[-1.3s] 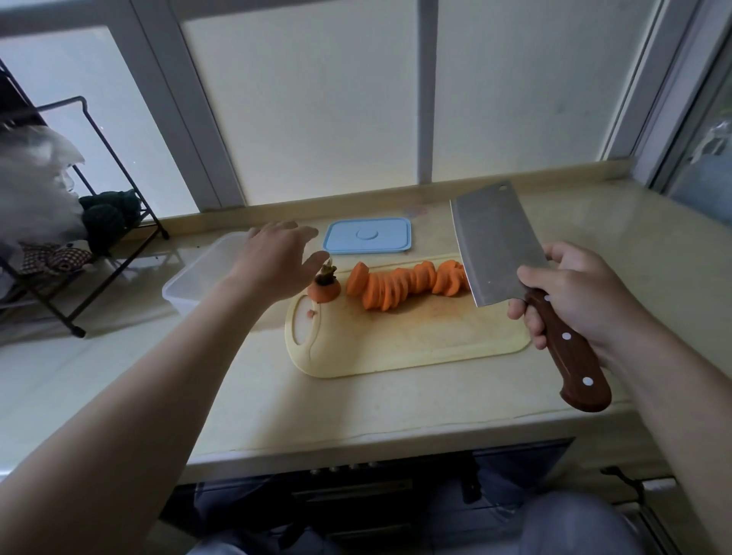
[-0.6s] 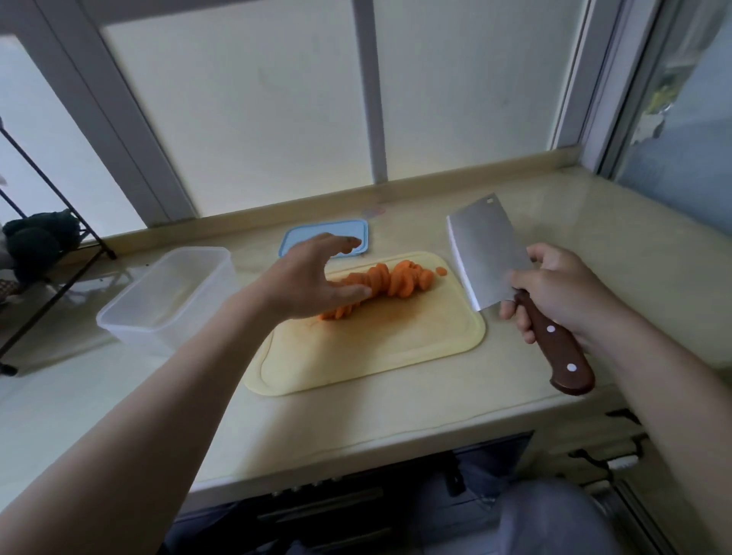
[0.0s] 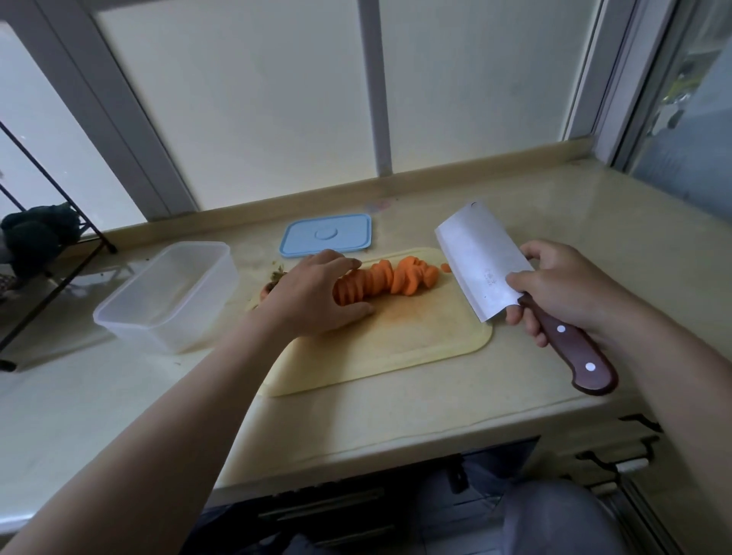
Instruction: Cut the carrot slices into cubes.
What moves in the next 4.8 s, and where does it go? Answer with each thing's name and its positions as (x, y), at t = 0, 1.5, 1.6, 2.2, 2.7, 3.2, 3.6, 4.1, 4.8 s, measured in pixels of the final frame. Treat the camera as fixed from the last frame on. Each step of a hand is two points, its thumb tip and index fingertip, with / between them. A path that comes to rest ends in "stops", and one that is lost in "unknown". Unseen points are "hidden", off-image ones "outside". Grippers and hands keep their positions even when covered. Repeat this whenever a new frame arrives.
cleaver with brown wooden handle: (509, 292) (496, 293) (493, 292) (495, 293) (485, 288) (471, 289) (445, 296) (405, 293) (401, 286)
bunch of large carrot slices: (355, 286) (376, 279) (379, 278) (381, 279) (378, 277) (375, 282) (373, 283) (376, 291) (381, 286)
left hand: (370, 305)/(358, 260) (396, 282)/(378, 257) (398, 284)/(375, 259) (403, 284)/(379, 267) (393, 281)/(368, 277) (384, 285)/(363, 276) (379, 286)/(363, 275) (380, 299)/(373, 281) (387, 295)/(368, 274)
right hand: (515, 278)/(500, 269) (501, 283)/(489, 273) (499, 283)/(487, 271) (502, 285)/(490, 274) (495, 283)/(483, 273) (483, 287)/(467, 273) (463, 288)/(445, 273) (418, 290)/(407, 273) (419, 281)/(401, 269)

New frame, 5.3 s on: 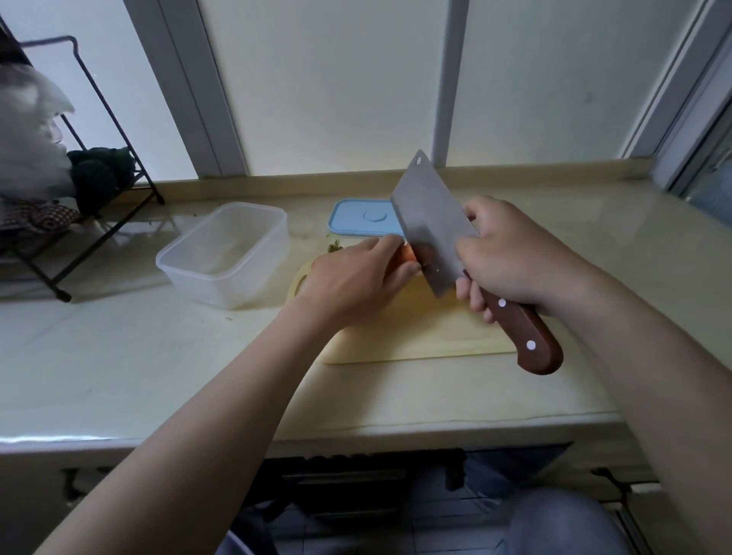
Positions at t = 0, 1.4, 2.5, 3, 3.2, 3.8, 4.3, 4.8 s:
cleaver with brown wooden handle: (453, 252) (366, 227) (470, 282) (427, 266) (415, 260) (411, 267) (394, 263) (381, 250)
bunch of large carrot slices: (404, 256) (338, 289) (324, 305) (306, 306) (305, 305) (348, 292) (365, 280) (363, 270)
left hand: (413, 260)/(394, 248) (313, 247)/(321, 239) (433, 280)/(414, 262) (390, 266)/(378, 258) (382, 263)/(369, 258) (343, 324)/(321, 280) (384, 299)/(347, 246) (376, 284)/(347, 239)
right hand: (472, 244)/(445, 226) (387, 221)/(360, 202) (489, 280)/(465, 269) (446, 267)/(423, 261) (433, 261)/(415, 256) (434, 264)/(414, 260) (415, 272)/(398, 266) (401, 263)/(387, 249)

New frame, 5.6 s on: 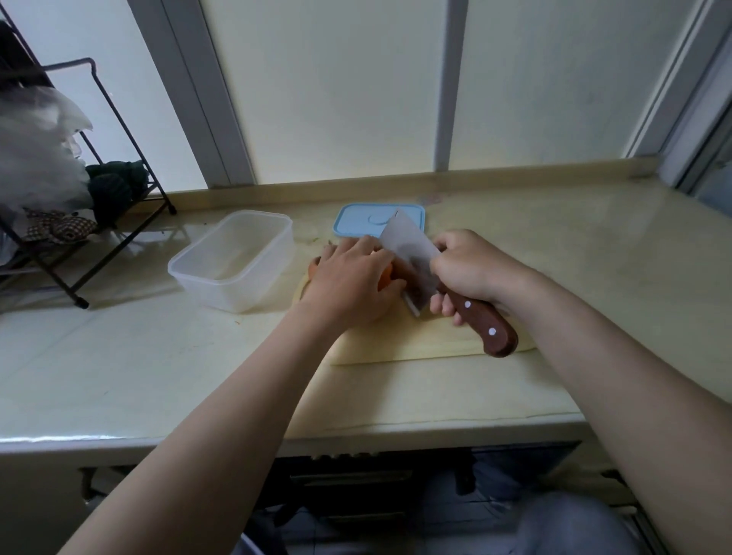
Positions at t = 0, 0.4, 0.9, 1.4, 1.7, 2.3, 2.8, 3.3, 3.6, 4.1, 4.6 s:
cleaver with brown wooden handle: (423, 269) (443, 267) (538, 254) (576, 255) (573, 254) (569, 253) (568, 254) (566, 255) (566, 254) (571, 253) (557, 269)
bunch of large carrot slices: (384, 276) (373, 278) (360, 280) (348, 283) stops
bunch of small carrot slices: hidden hidden (475, 271) (491, 273) (483, 272) hidden hidden hidden hidden (411, 259) (411, 259)
tiny carrot tip piece: hidden hidden hidden (503, 267) (503, 267) (503, 267) (503, 267) (503, 267) (503, 267) (496, 275) (487, 284)
left hand: (400, 277)/(393, 259) (390, 262)/(383, 275) (396, 266)/(388, 272) (516, 284)/(500, 244) (494, 272)/(489, 266) (438, 268)/(431, 269) (431, 261)/(425, 267) (438, 265)/(432, 267) (449, 262)/(438, 259) (502, 264)/(491, 268) (480, 289)/(475, 294)
right hand: (444, 268)/(421, 266) (466, 265)/(441, 258) (556, 260)/(545, 249) (584, 266)/(579, 251) (581, 267)/(576, 252) (579, 266)/(571, 251) (577, 266)/(572, 251) (577, 266)/(570, 251) (577, 267)/(569, 250) (580, 267)/(572, 250) (574, 277)/(550, 258)

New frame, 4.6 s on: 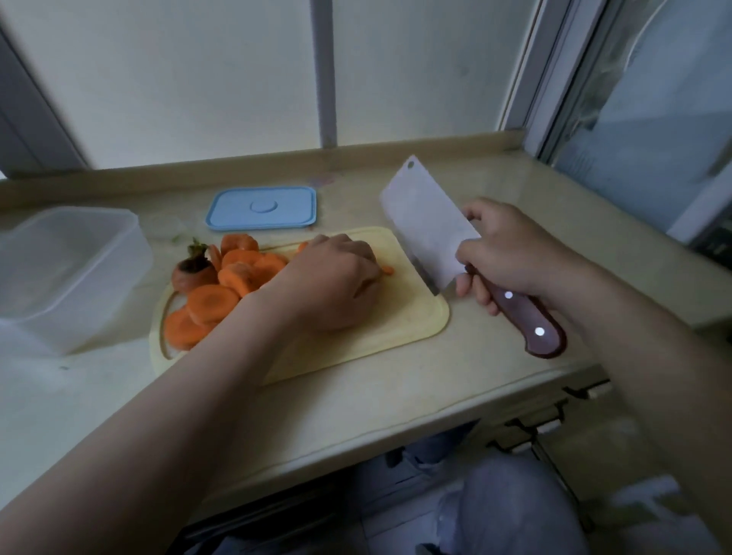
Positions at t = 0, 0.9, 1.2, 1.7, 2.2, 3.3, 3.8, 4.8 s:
cleaver with brown wooden handle: (452, 247) (430, 279) (430, 269) (476, 256) (479, 264) (455, 286) (446, 290) (470, 277)
left hand: (379, 278)/(377, 282) (382, 285)/(382, 280) (380, 287)/(381, 280) (365, 261)/(366, 260) (382, 268)/(388, 266) (364, 268)/(379, 268) (346, 258)/(359, 256) (344, 263)/(354, 262)
right hand: (468, 254)/(445, 236) (441, 283)/(396, 215) (445, 271)/(413, 199) (490, 259)/(463, 194) (500, 267)/(465, 203) (467, 281)/(425, 209) (457, 285)/(412, 214) (480, 272)/(455, 215)

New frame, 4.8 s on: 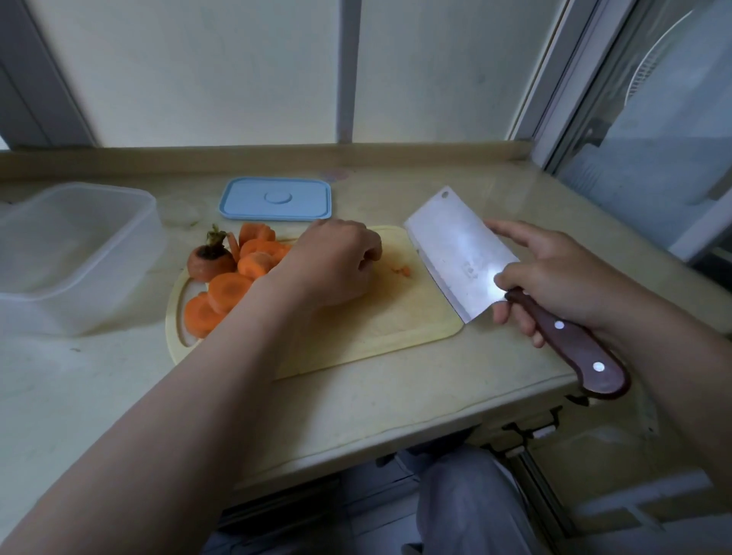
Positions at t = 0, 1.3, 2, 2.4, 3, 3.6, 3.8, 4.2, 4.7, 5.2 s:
cleaver with brown wooden handle: (489, 280) (464, 302) (259, 245) (135, 261) (350, 235) (454, 273) (452, 276) (454, 272) (452, 274) (456, 279)
tiny carrot tip piece: (401, 271) (389, 255) (172, 197) hidden hidden (67, 260) stops
small round carrot slice: hidden hidden hidden hidden (353, 264) (353, 264) (360, 262) (382, 262) (395, 270) (397, 269)
left hand: (363, 260)/(372, 259) (378, 237)/(380, 235) (143, 174)/(97, 131) (46, 206)/outside (114, 151)/(131, 136) (356, 259)/(352, 244) (358, 260)/(346, 267) (389, 261)/(393, 242) (390, 278)/(377, 287) (391, 294)/(376, 284)
right hand: (501, 276)/(478, 219) (472, 301)/(454, 249) (262, 238)/(237, 178) (143, 255)/(113, 197) (351, 229)/(337, 172) (464, 282)/(460, 225) (463, 282)/(461, 224) (466, 279)/(463, 224) (464, 279)/(465, 224) (466, 280)/(458, 232)

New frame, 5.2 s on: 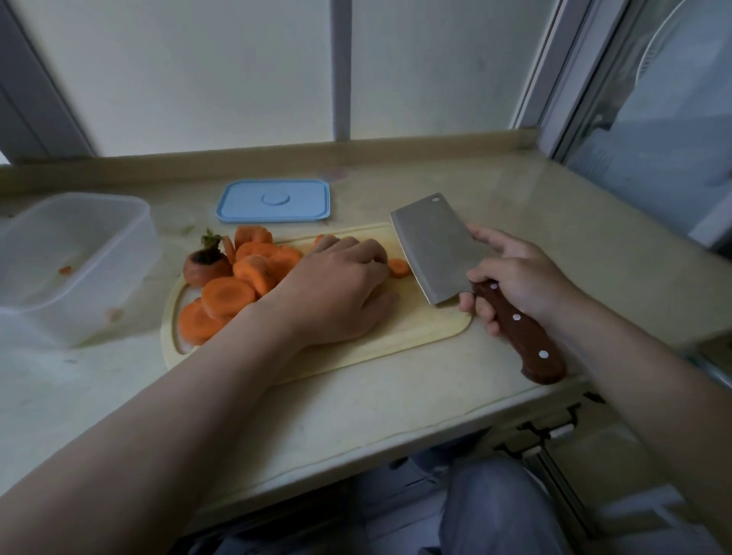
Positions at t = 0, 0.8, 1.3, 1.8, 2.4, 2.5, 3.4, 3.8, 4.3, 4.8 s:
cleaver with brown wooden handle: (460, 275) (475, 281) (491, 309) (455, 273) (469, 297) (468, 298) (495, 281) (503, 278) stops
left hand: (392, 292)/(377, 283) (405, 302)/(402, 283) (404, 302)/(399, 289) (402, 302)/(398, 288) (400, 302)/(396, 289) (398, 302)/(397, 289) (387, 282)/(387, 272) (389, 275)/(409, 259) (403, 276)/(415, 268) (375, 215)/(370, 186)
right hand: (471, 275)/(461, 225) (488, 283)/(455, 204) (507, 299)/(450, 223) (466, 278)/(434, 200) (485, 292)/(438, 214) (482, 293)/(434, 217) (509, 284)/(489, 228) (518, 280)/(499, 229) stops

